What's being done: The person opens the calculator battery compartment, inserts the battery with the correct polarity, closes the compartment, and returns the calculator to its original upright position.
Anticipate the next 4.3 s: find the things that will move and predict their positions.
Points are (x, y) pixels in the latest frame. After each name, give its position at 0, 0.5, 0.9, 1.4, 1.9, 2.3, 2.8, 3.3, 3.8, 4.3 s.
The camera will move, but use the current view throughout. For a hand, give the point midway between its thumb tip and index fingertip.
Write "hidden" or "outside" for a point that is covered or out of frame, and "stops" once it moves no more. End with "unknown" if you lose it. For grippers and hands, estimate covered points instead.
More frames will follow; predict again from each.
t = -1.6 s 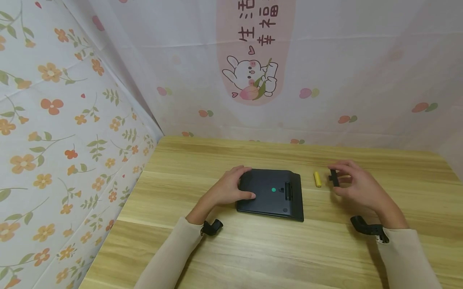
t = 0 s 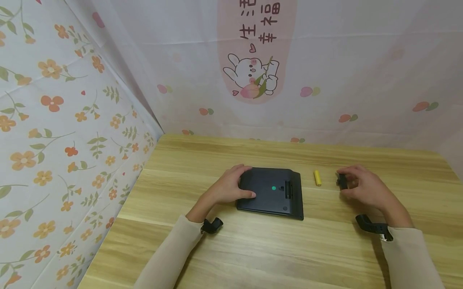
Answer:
right hand: (342, 183) (342, 184) (342, 184) (341, 185) (341, 184) (341, 185) (341, 184) (341, 182) (336, 174) (327, 175)

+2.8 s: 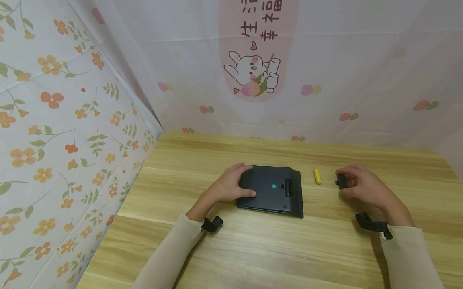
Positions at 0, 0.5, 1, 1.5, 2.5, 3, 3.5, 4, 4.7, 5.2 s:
right hand: (342, 183) (341, 180) (336, 173) (327, 174) (318, 176) (317, 177) (317, 179) stops

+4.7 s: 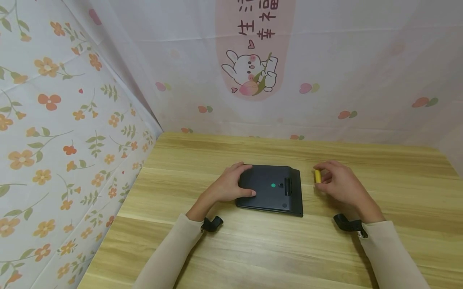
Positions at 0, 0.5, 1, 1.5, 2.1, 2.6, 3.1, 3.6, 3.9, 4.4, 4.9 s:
yellow battery: (318, 177) (314, 177) (307, 179) (298, 184) (294, 188) (292, 187) (293, 184) (289, 180) stops
right hand: (317, 177) (314, 179) (307, 181) (298, 188) (295, 191) (293, 191) (292, 186) (290, 179) (290, 176) (289, 172) (288, 176)

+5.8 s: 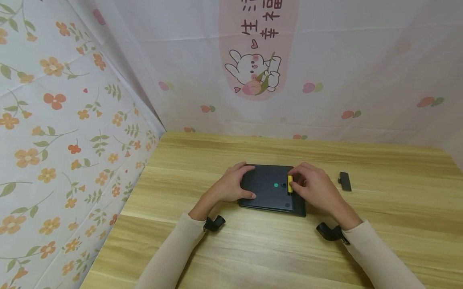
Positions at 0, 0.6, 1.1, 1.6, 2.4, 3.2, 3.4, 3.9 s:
right hand: (293, 181) (292, 191) (293, 193) (293, 195) (293, 196) stops

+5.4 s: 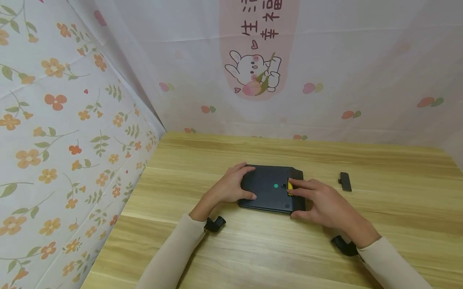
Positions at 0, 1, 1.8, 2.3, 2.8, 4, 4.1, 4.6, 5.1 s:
right hand: (293, 205) (292, 199) (311, 180) (329, 175) (339, 173) (344, 180) stops

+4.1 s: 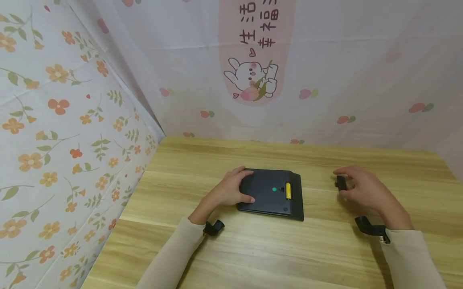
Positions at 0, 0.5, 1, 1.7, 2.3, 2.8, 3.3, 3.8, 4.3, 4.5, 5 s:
black battery cover: (341, 183) (341, 184) (340, 185) (341, 185) (340, 185) (340, 184) (337, 184) (331, 184) (325, 185) (322, 185) (318, 187)
right hand: (339, 184) (340, 186) (341, 186) (341, 186) (340, 186) (339, 186) (337, 185) (330, 186) (324, 187) (321, 188) (316, 189)

